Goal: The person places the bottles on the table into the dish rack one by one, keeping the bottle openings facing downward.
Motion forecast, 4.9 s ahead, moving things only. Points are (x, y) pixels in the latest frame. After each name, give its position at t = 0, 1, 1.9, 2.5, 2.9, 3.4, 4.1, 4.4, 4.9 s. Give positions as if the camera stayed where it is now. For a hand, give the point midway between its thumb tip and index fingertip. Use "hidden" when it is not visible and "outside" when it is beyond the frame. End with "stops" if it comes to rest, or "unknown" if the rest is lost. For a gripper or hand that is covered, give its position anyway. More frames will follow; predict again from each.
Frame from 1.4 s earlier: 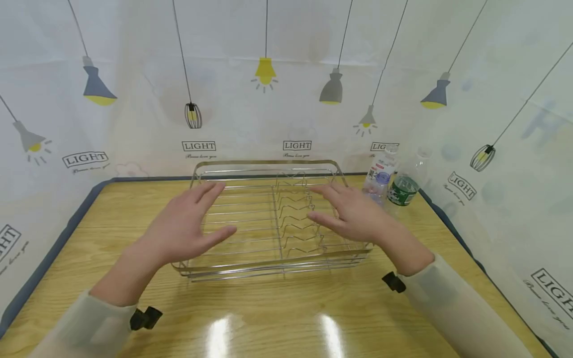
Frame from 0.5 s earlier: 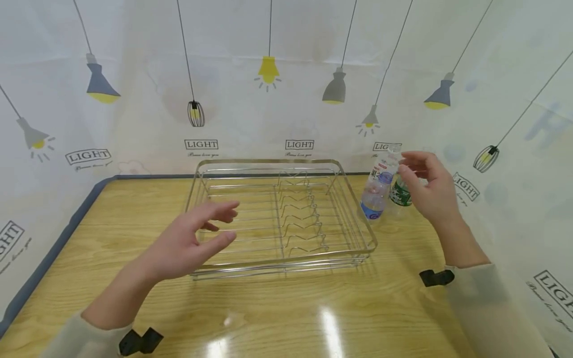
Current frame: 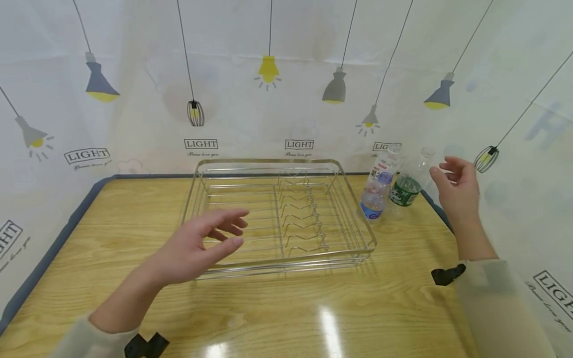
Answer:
clear bottle with green label: (408, 184) (408, 183) (427, 174) (427, 148) (383, 151) (341, 164) (286, 201) (285, 209) (279, 208)
left hand: (249, 223) (255, 227) (255, 226) (255, 221) (253, 217) (255, 213) (262, 202) (262, 204) (253, 202)
right hand: (431, 163) (403, 184) (420, 176) (419, 152) (379, 156) (341, 171) (295, 207) stops

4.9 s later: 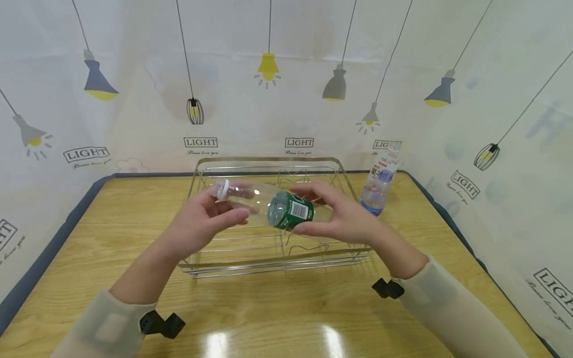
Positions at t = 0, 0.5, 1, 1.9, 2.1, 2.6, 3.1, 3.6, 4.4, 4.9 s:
clear bottle with green label: (279, 207) (269, 200) (272, 200) (269, 208) (269, 209) (268, 209) (263, 192) (267, 182) stops
left hand: (254, 200) (240, 198) (229, 193) (260, 208) (260, 210) (259, 211) (254, 200) (261, 188) (270, 192) (268, 192)
right hand: (294, 208) (305, 200) (309, 197) (304, 200) (303, 199) (305, 194) (310, 182) (291, 182) (281, 177) (280, 177)

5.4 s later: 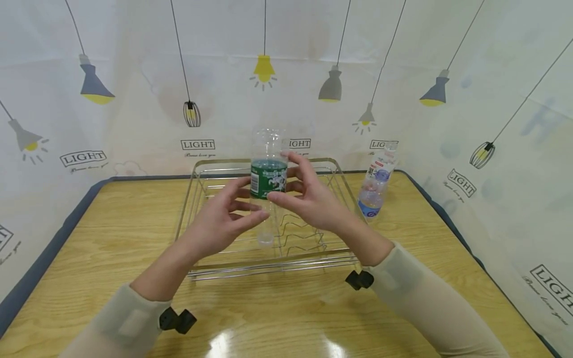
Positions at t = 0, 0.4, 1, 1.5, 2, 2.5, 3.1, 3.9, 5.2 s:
clear bottle with green label: (268, 186) (267, 183) (273, 177) (271, 175) (272, 174) (265, 159) (238, 133) (218, 134) (214, 165)
left hand: (266, 194) (256, 193) (201, 216) (188, 239) (191, 218) stops
right hand: (276, 174) (276, 172) (282, 165) (279, 163) (280, 162) (275, 148) (250, 122) (228, 124) (223, 154)

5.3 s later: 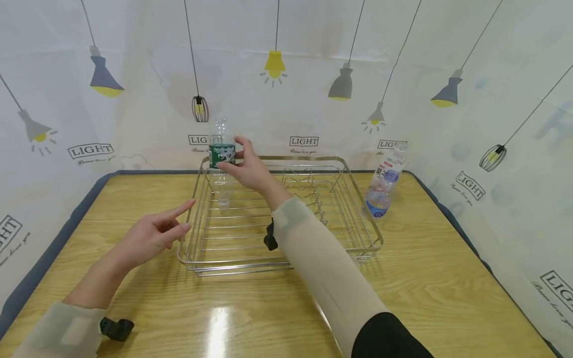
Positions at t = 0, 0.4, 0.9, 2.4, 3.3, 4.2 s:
right hand: (231, 151) (230, 152) (228, 156) (229, 166) (230, 166) (234, 136)

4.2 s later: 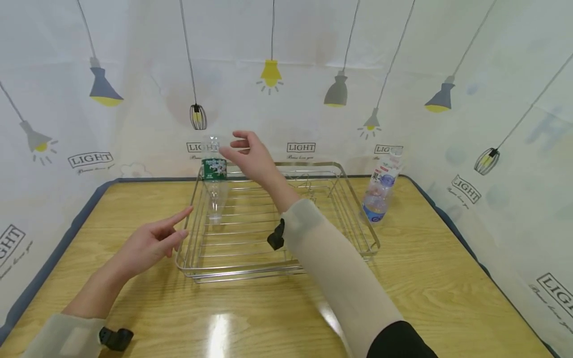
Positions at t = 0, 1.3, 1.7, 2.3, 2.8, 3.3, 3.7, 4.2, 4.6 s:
clear bottle with blue label: (379, 198) (379, 198) (379, 198) (379, 198) (379, 198) (379, 199) (380, 197) (384, 187) (386, 178)
right hand: (231, 142) (356, 161) (393, 167) (388, 190) (378, 198) (377, 197) (377, 196) (381, 187) (382, 175)

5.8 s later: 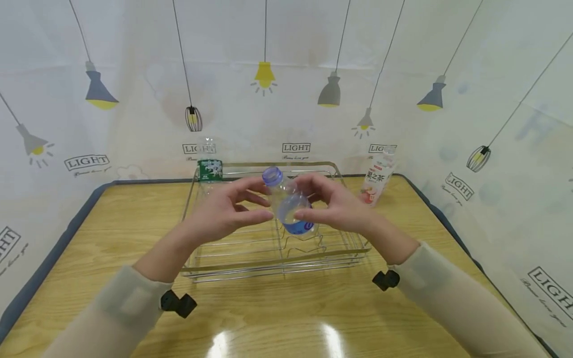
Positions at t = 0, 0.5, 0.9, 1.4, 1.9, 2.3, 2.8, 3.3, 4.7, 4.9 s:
clear bottle with blue label: (288, 202) (282, 209) (281, 209) (276, 201) (269, 198) (272, 197) (274, 206) (270, 204) (276, 192) (277, 193)
left hand: (275, 198) (276, 203) (275, 202) (267, 197) (254, 193) (252, 195) (265, 207) (265, 206) (273, 202) (273, 204)
right hand: (293, 200) (288, 205) (287, 205) (292, 201) (296, 202) (298, 200) (297, 199) (298, 192) (282, 183) (282, 183)

